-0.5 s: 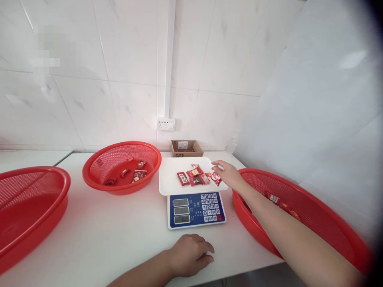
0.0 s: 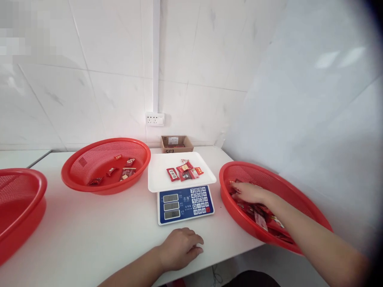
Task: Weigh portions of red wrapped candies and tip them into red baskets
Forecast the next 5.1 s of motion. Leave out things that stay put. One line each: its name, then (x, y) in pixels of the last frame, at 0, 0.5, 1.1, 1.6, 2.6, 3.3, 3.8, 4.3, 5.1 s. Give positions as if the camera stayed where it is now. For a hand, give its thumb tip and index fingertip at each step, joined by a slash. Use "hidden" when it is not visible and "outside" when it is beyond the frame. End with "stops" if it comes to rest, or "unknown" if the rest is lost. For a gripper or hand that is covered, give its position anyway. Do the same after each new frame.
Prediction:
red plastic basket: (107, 165) (107, 165) (107, 165) (107, 165) (107, 165) (107, 165) (101, 180) outside outside
red plastic basket: (17, 209) (17, 209) (17, 209) (17, 209) (17, 209) (17, 209) (17, 209) (35, 187) (120, 169)
left hand: (201, 250)/(204, 246) (200, 251)/(204, 245) (199, 250)/(204, 245) (200, 252)/(203, 245) (198, 243)/(201, 242) (179, 195)/(179, 189) (57, 195)/(34, 180) (47, 189)/(43, 185) (95, 191)/(88, 182)

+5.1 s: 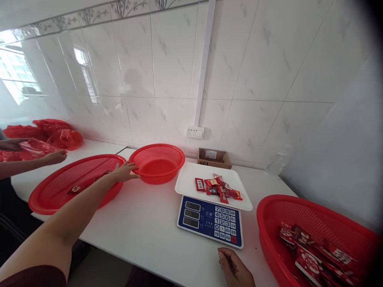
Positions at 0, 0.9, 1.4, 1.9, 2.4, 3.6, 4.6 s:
bunch of red wrapped candies: (208, 186) (211, 185) (198, 162) (145, 169) stops
bunch of red and pink wrapped candies: (223, 189) (223, 189) (223, 189) (223, 189) (226, 182) (153, 162) (153, 164)
orange-red wrapped candy: (237, 195) (237, 195) (237, 195) (237, 195) (238, 195) (157, 174) (157, 174)
left hand: (142, 176)/(140, 169) (223, 195)/(221, 182) (200, 165)/(197, 162) (174, 165)/(173, 162) (246, 205)/(244, 189) (175, 161)/(174, 156) (176, 168)/(178, 166)

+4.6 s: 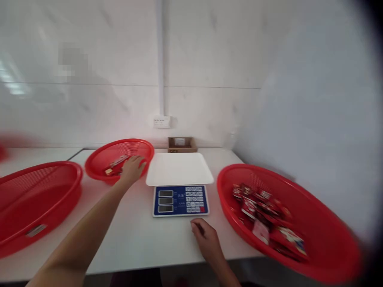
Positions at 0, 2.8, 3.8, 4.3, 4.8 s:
left hand: (145, 162)/(147, 159) (177, 217)/(182, 220) (175, 218)/(180, 221) (176, 221)/(180, 224) (176, 221)/(181, 224)

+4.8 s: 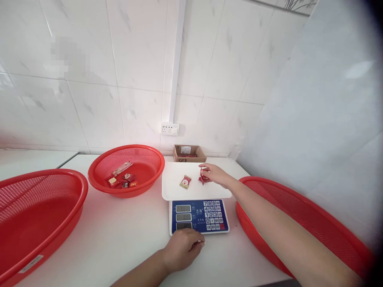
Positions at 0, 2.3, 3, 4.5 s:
handful of red wrapped candies: (204, 177) (193, 183) stops

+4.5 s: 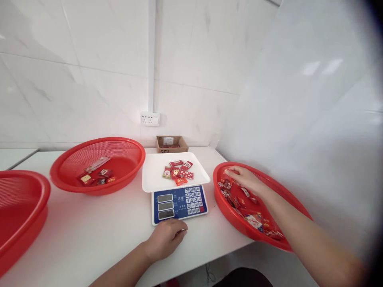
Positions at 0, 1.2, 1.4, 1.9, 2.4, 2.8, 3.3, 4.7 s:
handful of red wrapped candies: (174, 172) (174, 172) (174, 172) (173, 173) (167, 171) (165, 168) (166, 177) (202, 228)
left hand: (182, 231)/(188, 233) (184, 232)/(189, 231) (181, 215)/(185, 212) (182, 183)/(179, 170) (170, 174)/(171, 166) (170, 166)/(168, 163) (166, 186)/(170, 175) (147, 197)/(143, 181)
right hand: (225, 172)/(225, 174) (194, 219)/(193, 221) (191, 223)/(190, 229) (194, 225)/(193, 231) (196, 225)/(195, 231) (198, 225)/(196, 232) (197, 225)/(196, 231) (198, 231)/(192, 223)

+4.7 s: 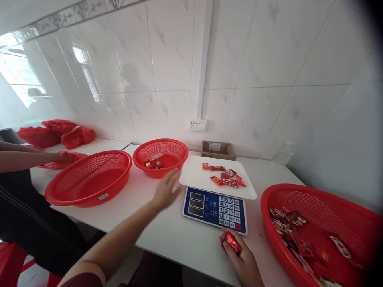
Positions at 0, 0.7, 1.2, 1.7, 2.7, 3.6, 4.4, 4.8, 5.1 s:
red plastic basket: (90, 178) (131, 161) (159, 151) stops
red plastic basket: (160, 157) (138, 170) (100, 193) (86, 174) stops
long red wrapped candy: (214, 167) (214, 167) (214, 167) (214, 167) (211, 159) hidden hidden hidden hidden
bunch of red wrapped candies: (227, 179) (227, 179) (227, 179) (227, 179) (227, 179) (234, 178) (172, 151) hidden hidden

